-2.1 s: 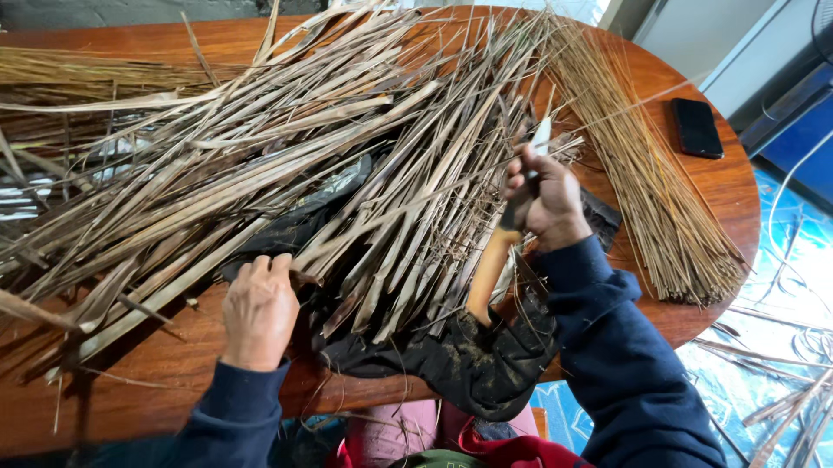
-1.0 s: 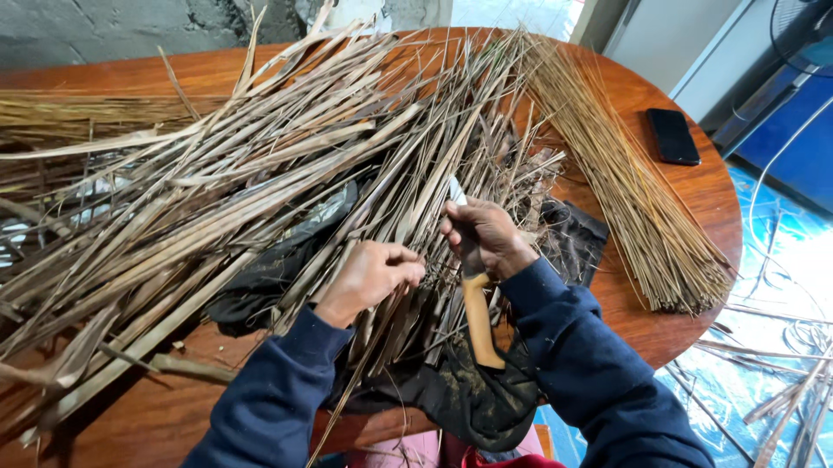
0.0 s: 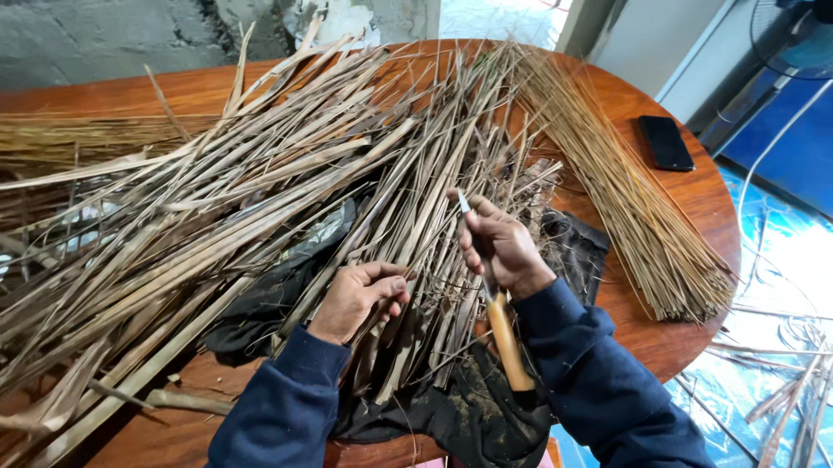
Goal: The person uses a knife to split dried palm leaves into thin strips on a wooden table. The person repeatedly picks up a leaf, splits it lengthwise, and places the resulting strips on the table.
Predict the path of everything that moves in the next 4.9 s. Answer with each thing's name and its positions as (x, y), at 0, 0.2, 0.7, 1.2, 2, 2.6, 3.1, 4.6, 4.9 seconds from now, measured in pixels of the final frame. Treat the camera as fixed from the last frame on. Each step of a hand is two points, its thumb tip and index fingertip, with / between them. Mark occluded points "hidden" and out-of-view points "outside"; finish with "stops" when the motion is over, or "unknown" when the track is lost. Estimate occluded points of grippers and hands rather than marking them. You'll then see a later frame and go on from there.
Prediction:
knife with wooden handle: (491, 289) (478, 314) (461, 335) (462, 335) (463, 341) (440, 279) (428, 296) (424, 303) (435, 286)
dried palm leaf with thin midrib: (442, 234) (418, 249) (389, 262) (387, 260) (371, 197) (338, 208) (387, 263) (401, 270) (415, 271)
left hand: (405, 281)/(409, 275) (402, 276)/(409, 273) (388, 268)/(398, 269) (397, 270)/(407, 275) (397, 270)/(395, 285) (345, 244)/(366, 244) (382, 270)/(400, 271) (397, 290)/(416, 272) (399, 285)/(409, 282)
right hand: (468, 216)/(454, 197) (444, 239)/(421, 223) (412, 280)/(386, 252) (412, 278)/(392, 255) (409, 294)/(389, 250) (435, 274)/(411, 250) (422, 291)/(399, 258) (419, 302)/(395, 273) (431, 274)/(409, 250)

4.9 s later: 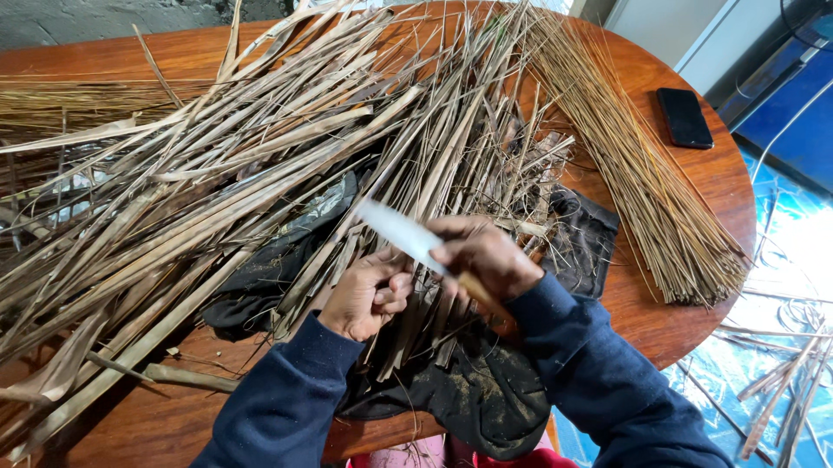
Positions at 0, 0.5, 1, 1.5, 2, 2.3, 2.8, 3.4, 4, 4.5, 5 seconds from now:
knife with wooden handle: (440, 263) (430, 285) (431, 278) (433, 284) (486, 216) (433, 282) (470, 230) (478, 224) (482, 228) (447, 260) (448, 265)
dried palm leaf with thin midrib: (419, 247) (400, 252) (409, 242) (419, 246) (459, 222) (405, 242) (446, 227) (449, 224) (452, 221) (427, 239) (432, 244)
left hand: (402, 261)/(413, 258) (391, 261)/(398, 259) (399, 266)/(421, 250) (404, 261)/(411, 264) (421, 269)/(426, 277) (402, 260)/(417, 252) (412, 264)/(423, 272) (415, 266)/(424, 275) (415, 264)/(421, 273) (404, 263)/(410, 268) (410, 261)/(419, 270)
right hand: (435, 250)/(413, 225) (426, 285)/(395, 250) (418, 267)/(408, 254) (423, 277)/(397, 248) (481, 197)/(472, 181) (420, 269)/(395, 244) (465, 209)/(457, 196) (473, 212)/(466, 186) (471, 206)/(457, 185) (445, 246)/(430, 226) (447, 249)/(433, 231)

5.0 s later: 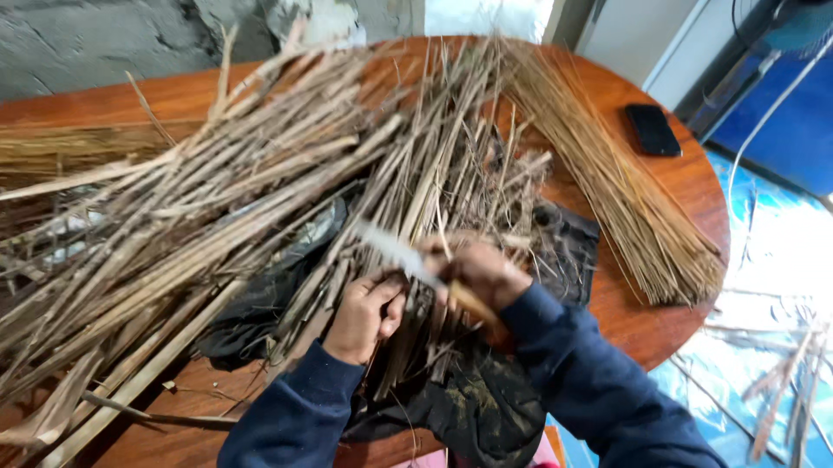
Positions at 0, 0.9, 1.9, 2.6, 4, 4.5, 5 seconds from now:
knife with wooden handle: (436, 279) (457, 250) (495, 222) (481, 232) (449, 271) (452, 282) (486, 234)
dried palm leaf with thin midrib: (419, 260) (439, 251) (465, 239) (461, 248) (436, 257) (427, 261) (478, 222)
left hand: (398, 278)/(408, 286) (419, 288)/(426, 293) (415, 291)/(422, 294) (421, 300)/(428, 303) (413, 289)/(420, 296) (400, 283)/(409, 288) (411, 301)/(420, 306)
right hand: (434, 264)/(420, 248) (455, 233)/(443, 220) (488, 201)/(479, 185) (476, 213)/(473, 209) (443, 257)/(425, 250) (444, 255)/(430, 247) (482, 213)/(472, 204)

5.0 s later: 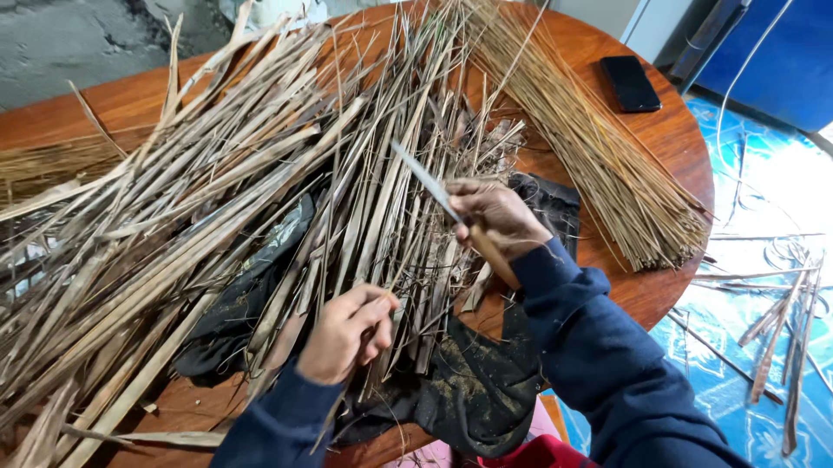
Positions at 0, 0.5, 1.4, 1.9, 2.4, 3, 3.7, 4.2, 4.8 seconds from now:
knife with wooden handle: (461, 221) (430, 238) (433, 240) (434, 241) (446, 227) (429, 258) (472, 210) (417, 286) (416, 287)
dried palm leaf with thin midrib: (449, 211) (425, 215) (439, 205) (434, 204) (432, 209) (388, 238) (417, 235) (383, 255) (383, 264)
left hand: (387, 300)/(397, 304) (239, 414)/(242, 388) (308, 273)/(296, 278) (345, 246)/(342, 232) (383, 257)/(388, 251) (334, 283)/(339, 270) (342, 303)/(352, 296) (350, 293)/(360, 278) (374, 293)/(377, 302)
right hand: (454, 200)/(443, 191) (423, 224)/(419, 222) (423, 222)/(424, 214) (421, 224)/(421, 218) (435, 207)/(431, 201) (425, 242)/(398, 218) (470, 183)/(455, 174) (402, 270)/(383, 252) (405, 277)/(386, 256)

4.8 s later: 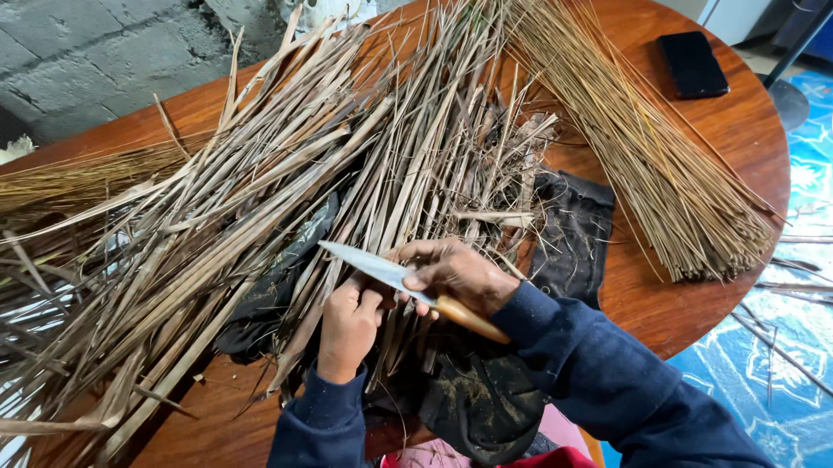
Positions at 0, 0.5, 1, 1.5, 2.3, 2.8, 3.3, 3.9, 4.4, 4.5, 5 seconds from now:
knife with wooden handle: (416, 291) (412, 297) (433, 266) (467, 222) (468, 224) (414, 304) (436, 263) (417, 287) (414, 297) (416, 294) (448, 251)
dried palm leaf with thin midrib: (388, 266) (381, 274) (405, 262) (418, 251) (415, 254) (377, 287) (398, 278) (384, 266) (385, 276) (386, 276) (407, 271)
left hand: (380, 294)/(383, 303) (363, 300)/(376, 285) (372, 298)/(384, 301) (364, 309)/(377, 313) (357, 321)/(368, 316) (371, 312)/(381, 308) (355, 323)/(370, 327) (374, 289)/(382, 286) (372, 295)/(381, 292) (370, 299)/(377, 300) (365, 314)/(372, 314)
right hand: (405, 281)/(389, 260) (398, 291)/(382, 279) (425, 251)/(407, 240) (456, 205)/(453, 194) (455, 206)/(452, 195) (401, 302)/(372, 278) (428, 241)/(409, 234) (401, 274)/(390, 259) (398, 288)/(388, 274) (401, 281)/(394, 272) (437, 230)/(426, 227)

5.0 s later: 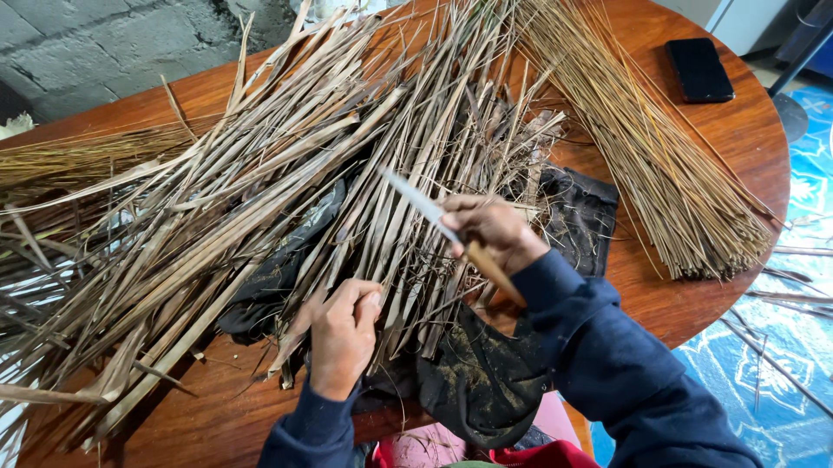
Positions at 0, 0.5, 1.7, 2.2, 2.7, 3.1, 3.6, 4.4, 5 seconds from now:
knife with wooden handle: (457, 238) (417, 289) (442, 257) (439, 260) (417, 299) (462, 237) (446, 241) (443, 254) (428, 274)
dried palm leaf with thin midrib: (416, 255) (382, 270) (402, 263) (405, 264) (377, 287) (405, 263) (390, 261) (401, 247) (386, 253)
left hand: (374, 294)/(380, 295) (366, 290)/(374, 284) (363, 304)/(372, 304) (373, 303)/(381, 304) (366, 308)/(377, 311) (351, 315)/(362, 318) (341, 290)/(345, 286) (377, 268)/(377, 272) (363, 277)/(366, 277)
right hand: (447, 217)/(437, 214) (401, 282)/(382, 266) (433, 248)/(408, 218) (430, 242)/(412, 231) (405, 293)/(374, 264) (452, 215)/(437, 205) (440, 223)/(436, 209) (432, 233)/(419, 218) (418, 253)/(396, 227)

